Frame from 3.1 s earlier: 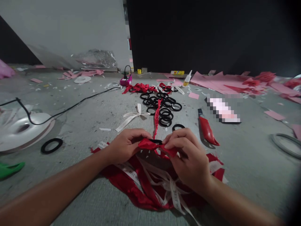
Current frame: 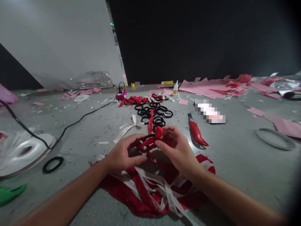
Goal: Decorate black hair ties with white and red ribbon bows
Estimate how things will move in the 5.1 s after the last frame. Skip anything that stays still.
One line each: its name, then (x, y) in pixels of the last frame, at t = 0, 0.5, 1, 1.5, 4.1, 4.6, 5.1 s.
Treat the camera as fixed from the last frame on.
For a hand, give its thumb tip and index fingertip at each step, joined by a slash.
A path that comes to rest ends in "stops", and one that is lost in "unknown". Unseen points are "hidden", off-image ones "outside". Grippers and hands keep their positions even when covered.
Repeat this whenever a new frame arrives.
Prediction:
black hair tie with red bow: (151, 139) (169, 128) (178, 97) (171, 96) (175, 97) stops
red utility knife: (196, 132) (196, 132) (196, 132) (196, 132) (194, 131) (194, 131) (190, 124)
left hand: (146, 157)/(147, 136) (136, 141)/(139, 134) (136, 142)/(141, 140) (136, 143)/(142, 141) unknown
right hand: (157, 141)/(161, 131) (173, 125)/(179, 119) (178, 94)/(182, 91) (169, 92)/(170, 90) (193, 121)/(193, 128) (192, 121)/(193, 128) (191, 129)/(192, 124)

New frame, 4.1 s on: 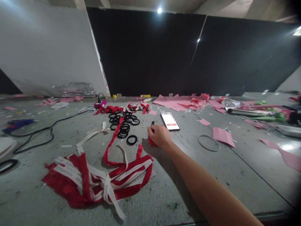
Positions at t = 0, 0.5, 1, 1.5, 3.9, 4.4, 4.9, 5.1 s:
right hand: (149, 127)/(151, 134) (149, 128)/(152, 134) (148, 135)/(151, 131) (146, 130)/(149, 127) (152, 123)/(156, 133) (148, 126)/(154, 137) stops

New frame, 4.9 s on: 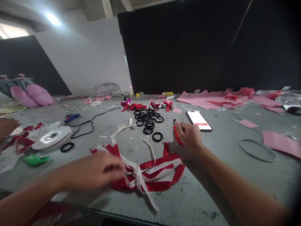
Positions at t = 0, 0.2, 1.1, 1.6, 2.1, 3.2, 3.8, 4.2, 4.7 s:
red utility knife: (177, 134) (178, 134) (176, 124) stops
white ribbon bow: (129, 126) (132, 124) (131, 125) (134, 122) (135, 131) (132, 132) stops
black hair tie: (158, 137) (158, 137) (165, 130) (164, 128) (162, 132) (159, 137) (160, 139) (158, 139) (158, 136)
black hair tie: hidden hidden hidden hidden hidden hidden (143, 126) (156, 133) (159, 132)
left hand: (128, 158)/(128, 160) (133, 127)/(133, 124) (133, 126)/(130, 128) (135, 122)/(135, 129) (138, 133)/(135, 131) (148, 131)/(152, 130) (140, 125)/(138, 120) (150, 141)/(152, 141) (147, 134)/(150, 131)
right hand: (176, 123)/(183, 134) (177, 123)/(183, 135) (167, 125)/(166, 130) (166, 126)/(166, 124) (164, 131)/(163, 129) (160, 136)/(158, 133) (159, 137)/(158, 134) (157, 141)/(156, 129) (162, 135)/(158, 130)

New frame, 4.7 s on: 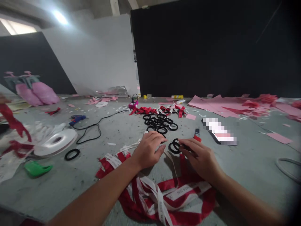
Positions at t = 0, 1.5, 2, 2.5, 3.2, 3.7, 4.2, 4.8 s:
black hair tie: (179, 144) (186, 141) (184, 139) (182, 139) (183, 141) (184, 141) stops
blue hot glue gun: (78, 119) hidden hidden hidden (159, 143) stops
right hand: (183, 149)/(178, 142) (187, 144)/(180, 137) (187, 141)/(184, 136) (188, 139)/(185, 135) (187, 140)/(189, 141) (190, 140)/(192, 141) (191, 140)/(192, 140) (193, 140)/(195, 140)

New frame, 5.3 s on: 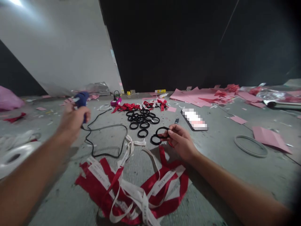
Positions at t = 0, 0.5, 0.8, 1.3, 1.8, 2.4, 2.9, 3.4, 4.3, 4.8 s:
white ribbon bow: (131, 143) (131, 143) (131, 143) (131, 143) (136, 142) (142, 140) (156, 152) (158, 153) (156, 152) (155, 151)
black hair tie: (163, 133) (162, 134) (162, 134) (164, 133) (163, 134) (159, 135) (154, 139) (156, 136) (151, 143) (149, 147)
blue hot glue gun: (81, 100) (75, 118) (73, 124) (65, 129) stops
bundle of red and white ribbons: (134, 188) (134, 188) (134, 188) (137, 180) (138, 185) stops
right hand: (168, 131)/(170, 131) (167, 132)/(169, 132) (168, 132)/(170, 132) (168, 132)/(172, 131) (168, 132)/(171, 131) (165, 134)/(167, 133) (162, 142)/(163, 140) (162, 135)/(164, 135) (156, 143)/(157, 141) (155, 148)/(154, 146)

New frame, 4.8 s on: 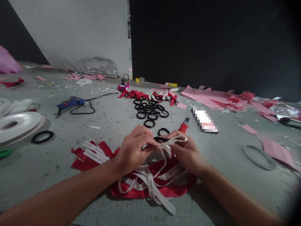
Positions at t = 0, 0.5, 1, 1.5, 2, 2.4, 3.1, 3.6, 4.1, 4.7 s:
white ribbon bow: (163, 145) (164, 145) (163, 144) (163, 144) (164, 144) (163, 138) (165, 135) (166, 135) (163, 139) (166, 140)
left hand: (161, 147)/(158, 147) (160, 147)/(158, 147) (159, 145)/(158, 146) (159, 146)/(157, 145) (160, 147)/(159, 139) (162, 144)/(157, 129) (164, 141)/(161, 137) (164, 140)/(164, 132) (164, 142)/(160, 144) (163, 145)/(161, 142)
right hand: (168, 143)/(168, 140) (169, 142)/(167, 139) (169, 141)/(166, 141) (167, 142)/(165, 142) (163, 150)/(161, 142) (165, 140)/(164, 139) (167, 138)/(165, 137) (168, 137)/(166, 137) (165, 141)/(163, 139) (164, 142)/(162, 138)

